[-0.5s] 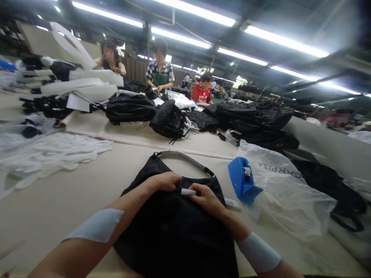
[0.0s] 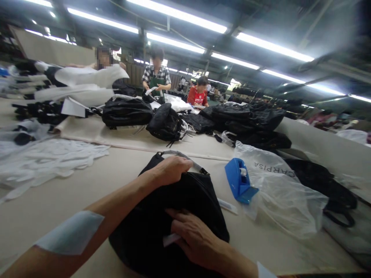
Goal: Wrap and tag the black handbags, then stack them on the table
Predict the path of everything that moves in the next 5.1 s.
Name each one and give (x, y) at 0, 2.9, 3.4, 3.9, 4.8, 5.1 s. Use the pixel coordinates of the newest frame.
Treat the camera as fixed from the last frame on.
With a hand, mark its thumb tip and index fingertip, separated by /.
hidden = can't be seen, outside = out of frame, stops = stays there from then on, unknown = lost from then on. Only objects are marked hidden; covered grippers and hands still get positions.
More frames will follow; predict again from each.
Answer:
black handbag with white-wrapped handle: (168, 216) (187, 192) (185, 174) (186, 188) (191, 193) (192, 190)
small white wrapping paper piece: (171, 239) (195, 199) (233, 119) (190, 175) (192, 264) (187, 249)
right hand: (177, 237)/(171, 238) (190, 205)/(187, 204) (224, 131)/(204, 142) (189, 180)/(185, 179) (190, 272)/(187, 270) (189, 251)/(188, 260)

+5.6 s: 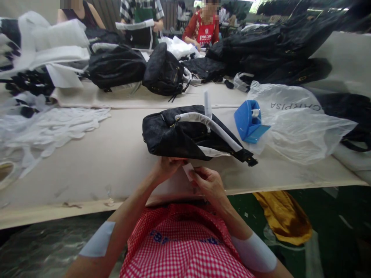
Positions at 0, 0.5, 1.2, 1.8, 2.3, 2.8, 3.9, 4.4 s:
black handbag with white-wrapped handle: (190, 135) (190, 135) (189, 135) (184, 135) (180, 133) (176, 130) (178, 126) (179, 125)
small white wrapping paper piece: (189, 171) (185, 171) (187, 168) (179, 160) (176, 164) (175, 158) (178, 157) (180, 155)
left hand: (186, 162)/(190, 159) (180, 164)/(189, 164) (177, 163)/(187, 163) (177, 160)/(176, 160) (177, 158)/(180, 158) (176, 151)/(176, 155) (180, 153)/(181, 155) (181, 151)/(182, 150)
right hand: (189, 171)/(188, 175) (184, 172)/(188, 179) (184, 168)/(189, 174) (174, 159)/(180, 164) (177, 147)/(186, 136) (174, 135)/(179, 122) (177, 133)/(173, 137) (182, 135)/(181, 142)

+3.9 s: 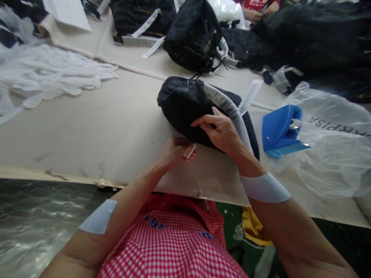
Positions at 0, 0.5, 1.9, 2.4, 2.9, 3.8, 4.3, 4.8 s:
black handbag with white-wrapped handle: (202, 114) (203, 113) (210, 114) (210, 116) (212, 114) stops
small white wrapping paper piece: (190, 151) (192, 149) (193, 145) stops
left hand: (192, 147)/(195, 150) (194, 145)/(196, 144) (200, 140)/(196, 139) (199, 140)/(195, 138) unknown
right hand: (200, 122)/(192, 127) (204, 127)/(200, 136) (199, 136)/(196, 139) (199, 136)/(195, 135) (202, 135)/(200, 134) (201, 136)/(202, 133) (197, 134)/(199, 132) (197, 134)/(198, 131)

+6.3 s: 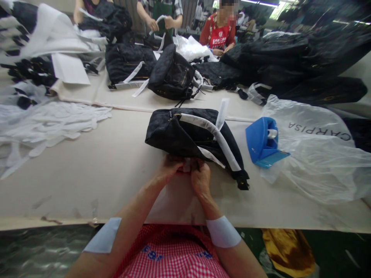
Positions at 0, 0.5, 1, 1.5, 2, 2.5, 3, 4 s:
right hand: (192, 158)/(188, 157) (185, 163)/(186, 159) (188, 162)/(189, 159) (194, 159)/(192, 158) (186, 162)/(186, 161) (188, 164)/(188, 162) (188, 161)/(186, 162) (186, 160)/(185, 158)

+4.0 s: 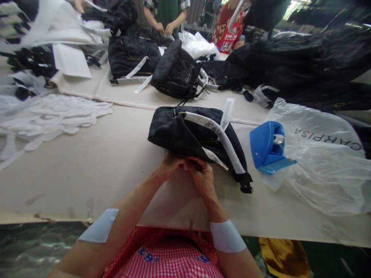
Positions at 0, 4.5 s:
right hand: (187, 162)/(185, 160) (265, 179)/(267, 182)

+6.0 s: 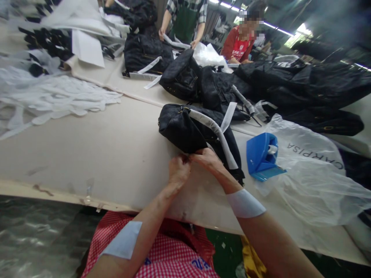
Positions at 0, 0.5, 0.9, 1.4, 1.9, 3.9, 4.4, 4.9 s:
right hand: (191, 157)/(193, 162) (188, 154)/(194, 159) (200, 156)/(197, 157) (191, 158)/(187, 158) (200, 161)/(194, 160) (192, 158)/(197, 160) (189, 157)/(189, 157) (195, 157)/(193, 159)

